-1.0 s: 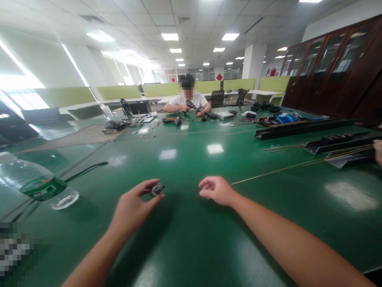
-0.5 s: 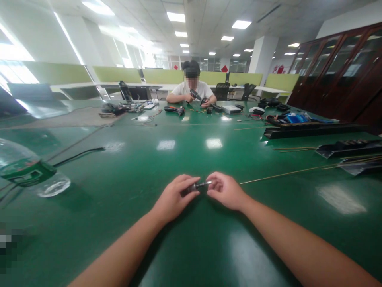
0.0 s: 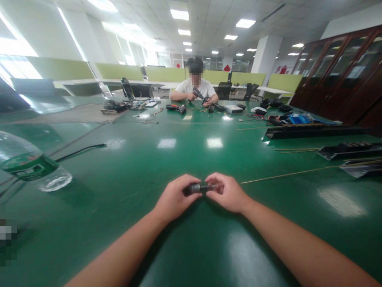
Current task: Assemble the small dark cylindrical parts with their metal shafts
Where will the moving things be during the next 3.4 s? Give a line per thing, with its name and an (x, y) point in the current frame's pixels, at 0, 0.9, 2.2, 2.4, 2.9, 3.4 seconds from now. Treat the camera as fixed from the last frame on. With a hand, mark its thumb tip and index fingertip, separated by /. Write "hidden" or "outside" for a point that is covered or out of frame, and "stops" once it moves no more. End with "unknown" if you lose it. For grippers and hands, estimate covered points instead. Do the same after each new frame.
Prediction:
right hand: (209, 194)/(206, 183) (207, 196)/(205, 194) (207, 196)/(205, 197) (207, 196)/(206, 196) stops

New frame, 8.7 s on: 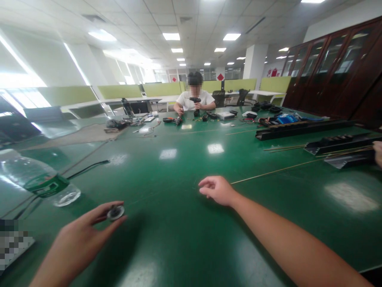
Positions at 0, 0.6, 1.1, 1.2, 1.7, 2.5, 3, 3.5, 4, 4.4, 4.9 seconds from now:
small dark cylindrical part with metal shaft: (116, 212) (181, 185) (182, 189) (182, 189) (183, 189) (184, 189) (185, 190) (185, 190) (184, 190) stops
left hand: (133, 210)/(132, 202) (189, 193)/(188, 182) (190, 196)/(190, 190) (191, 196)/(191, 190) (193, 196)/(192, 190) (195, 197)/(194, 191) (195, 197)/(194, 191) (195, 198)/(194, 190) (194, 197)/(193, 190) (193, 197)/(192, 189) (191, 195)/(190, 187)

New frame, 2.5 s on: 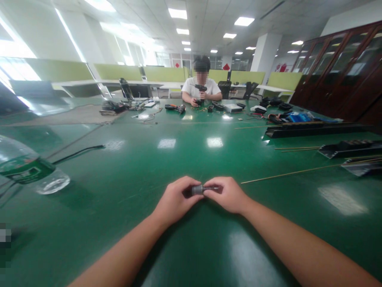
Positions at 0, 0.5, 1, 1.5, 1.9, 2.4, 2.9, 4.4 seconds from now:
small dark cylindrical part with metal shaft: (198, 190) (199, 190) (198, 190) (197, 190) (196, 189) (195, 187) (184, 177) outside
left hand: (202, 195)/(201, 188) (202, 195)/(201, 188) (201, 196)/(201, 187) (201, 195)/(200, 186) (200, 195)/(199, 186) (197, 192)/(196, 183) (189, 182)/(184, 175) (178, 206)/(182, 182)
right hand: (205, 193)/(203, 190) (205, 193)/(202, 191) (206, 193)/(203, 191) (207, 193)/(203, 191) (207, 192)/(204, 190) (208, 189)/(206, 187) (214, 176)/(213, 176) (212, 174)/(213, 180)

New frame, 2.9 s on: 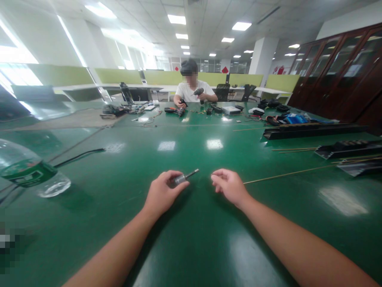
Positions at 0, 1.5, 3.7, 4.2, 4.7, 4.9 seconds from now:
small dark cylindrical part with metal shaft: (181, 179) outside hidden (191, 183) (198, 187) (198, 188)
left hand: (188, 183)/(183, 177) (176, 207)/(181, 184) unknown
right hand: (212, 177)/(212, 178) (210, 176)/(211, 181) (204, 190)/(203, 188) (208, 190)/(204, 179) (206, 197)/(203, 184) (206, 197)/(204, 186)

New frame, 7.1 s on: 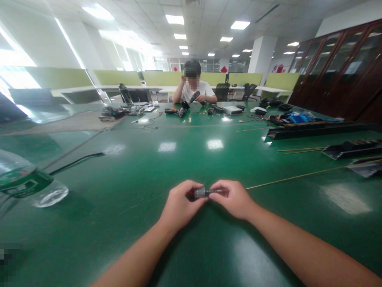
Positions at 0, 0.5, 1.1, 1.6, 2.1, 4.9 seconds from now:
small dark cylindrical part with metal shaft: (201, 193) (199, 192) (197, 189) (196, 189) (179, 173) outside
left hand: (206, 198)/(203, 192) (203, 196)/(202, 188) (202, 195)/(200, 186) (201, 193)/(198, 184) (185, 174)/(181, 170) unknown
right hand: (211, 196)/(209, 194) (212, 194)/(211, 193) (213, 192)/(213, 191) (213, 189)/(215, 190) (226, 170)/(227, 186) (218, 181)/(216, 192)

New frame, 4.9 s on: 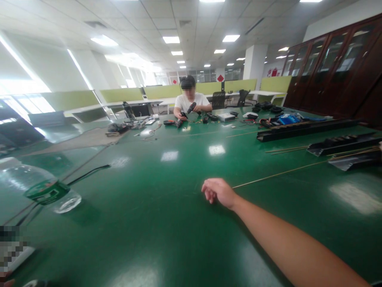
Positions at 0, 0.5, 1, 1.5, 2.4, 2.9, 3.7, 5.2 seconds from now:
small dark cylindrical part with metal shaft: (37, 284) (96, 238) (131, 211) (187, 190) (191, 193) (192, 194) (193, 195) (191, 192)
right hand: (205, 181)/(204, 192) (204, 182)/(204, 192) (205, 181)/(202, 187) (206, 190)/(202, 179) (204, 198)/(200, 191) (202, 199)/(199, 194) (202, 197)/(201, 197) (202, 194)/(202, 195)

